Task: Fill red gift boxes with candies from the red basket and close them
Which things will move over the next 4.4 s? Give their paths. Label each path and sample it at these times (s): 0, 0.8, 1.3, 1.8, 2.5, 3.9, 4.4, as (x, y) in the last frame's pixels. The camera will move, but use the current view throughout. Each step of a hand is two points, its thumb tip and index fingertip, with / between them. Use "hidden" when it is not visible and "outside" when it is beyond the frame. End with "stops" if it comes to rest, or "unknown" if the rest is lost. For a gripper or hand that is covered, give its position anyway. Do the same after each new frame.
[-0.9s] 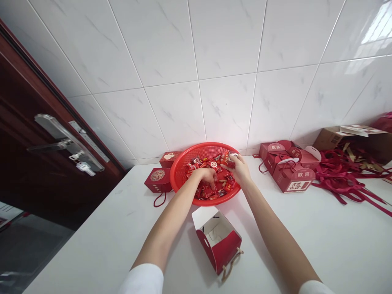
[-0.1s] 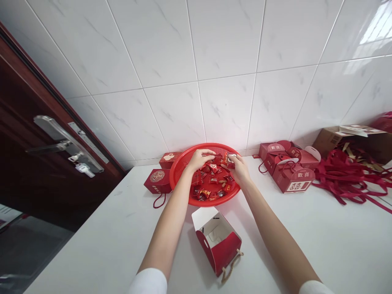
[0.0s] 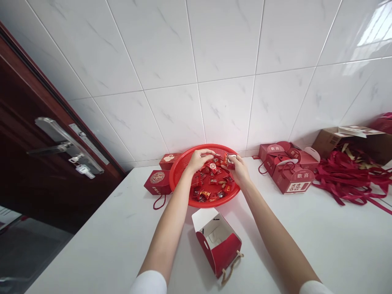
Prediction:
large red snack packet with black lettering: (208, 162) (193, 183) (188, 184) (202, 189) (211, 232) (205, 253) hidden
small bunch of wrapped candies: (228, 163) (212, 194) (208, 225) hidden hidden hidden hidden
left hand: (214, 156)/(215, 155) (183, 188)/(186, 188) (180, 189)/(183, 190) (195, 199)/(200, 201) (195, 246)/(204, 223) (198, 272)/(206, 238) (202, 282)/(211, 248)
right hand: (227, 155)/(230, 158) (209, 199)/(218, 204) (203, 218)/(201, 223) (203, 184)/(212, 187) (217, 225)/(216, 229) (228, 233)/(221, 218) (225, 231)/(218, 219)

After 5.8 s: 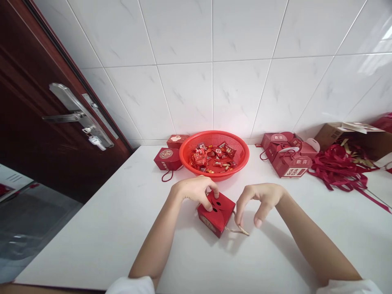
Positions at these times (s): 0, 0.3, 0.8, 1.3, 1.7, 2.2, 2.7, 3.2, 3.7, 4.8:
red gift box with tan rope handles: (216, 213) (216, 214) (216, 214) (216, 213) (216, 212) (226, 199) (241, 196) (347, 168) (324, 166) (319, 166)
left hand: (211, 215)/(215, 201) (213, 215)/(215, 201) (212, 214)/(215, 201) (208, 214)/(216, 200) (206, 208)/(219, 197) (233, 192)/(239, 160) (247, 196)/(251, 166) (221, 166)/(220, 163) (220, 167)/(220, 165) (175, 151)/(179, 149)
right hand: (258, 232)/(235, 226) (253, 229)/(232, 224) (245, 230)/(228, 231) (246, 225)/(233, 220) (282, 227)/(231, 196) (248, 191)/(234, 170) (246, 168)/(245, 164) (388, 133)/outside (321, 142)/(325, 141) (226, 179)/(223, 184)

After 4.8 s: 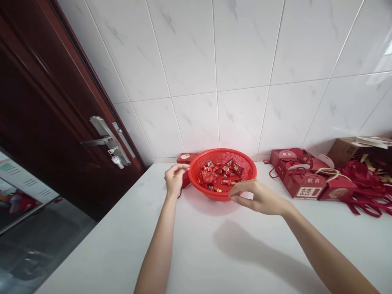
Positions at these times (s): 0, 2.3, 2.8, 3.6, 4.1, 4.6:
red gift box with red cord handles: (183, 178) (234, 231) (231, 232) (243, 234) (247, 236) (231, 224)
left hand: (184, 169)/(188, 167) (230, 206)/(220, 214) (210, 237)/(215, 211) (228, 231)/(229, 219) (236, 238)/(233, 223) (218, 223)/(222, 213)
right hand: (232, 198)/(230, 204) (242, 205)/(240, 210) (243, 229)/(239, 210) (248, 242)/(245, 218) (258, 264)/(249, 207) (239, 240)/(237, 198)

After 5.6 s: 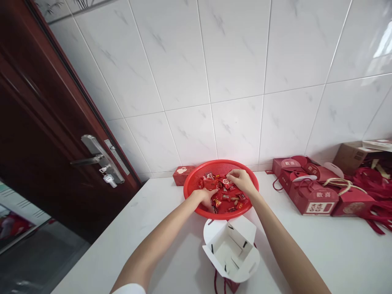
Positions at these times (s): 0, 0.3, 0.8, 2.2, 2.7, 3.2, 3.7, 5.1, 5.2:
red and orange wrapped candy: hidden hidden hidden (219, 176) (221, 169) (214, 197) (214, 197) hidden hidden
dark red and silver wrapped candy: hidden hidden (229, 174) (230, 174) (231, 175) (235, 174) (236, 172) stops
left hand: (211, 217)/(218, 194) (215, 209)/(220, 201) (220, 218)/(223, 201) (225, 182)/(221, 182) (228, 172)/(226, 173) (217, 191)/(216, 191) (217, 188)/(219, 177) (217, 189)/(218, 186) (219, 186)/(222, 183)
right hand: (227, 176)/(227, 180) (228, 175)/(228, 179) (228, 176)/(228, 181) (231, 176)/(230, 178) (230, 177)/(230, 174) (234, 177)/(238, 173) (236, 174)/(237, 169) stops

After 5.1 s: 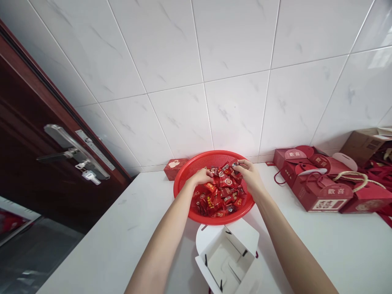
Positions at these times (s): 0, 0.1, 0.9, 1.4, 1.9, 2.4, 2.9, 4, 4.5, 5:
left hand: (212, 183)/(214, 180) (215, 181)/(218, 177) (229, 194)/(226, 189) (218, 181)/(221, 178) (214, 186)/(221, 184) (225, 198)/(228, 181) (221, 176)/(222, 177) (203, 176)/(206, 175) (210, 191)/(205, 183) (213, 192)/(208, 186)

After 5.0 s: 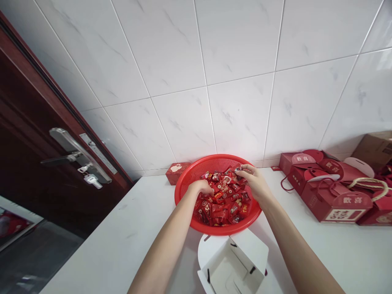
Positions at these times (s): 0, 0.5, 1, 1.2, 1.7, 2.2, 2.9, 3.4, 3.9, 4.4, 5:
left hand: (216, 198)/(211, 192) (215, 200)/(212, 196) (212, 186)/(214, 187) (212, 184)/(216, 183) (214, 191)/(215, 186) (221, 191)/(223, 184) (225, 182)/(224, 182) (227, 170)/(226, 173) (227, 170)/(226, 170) stops

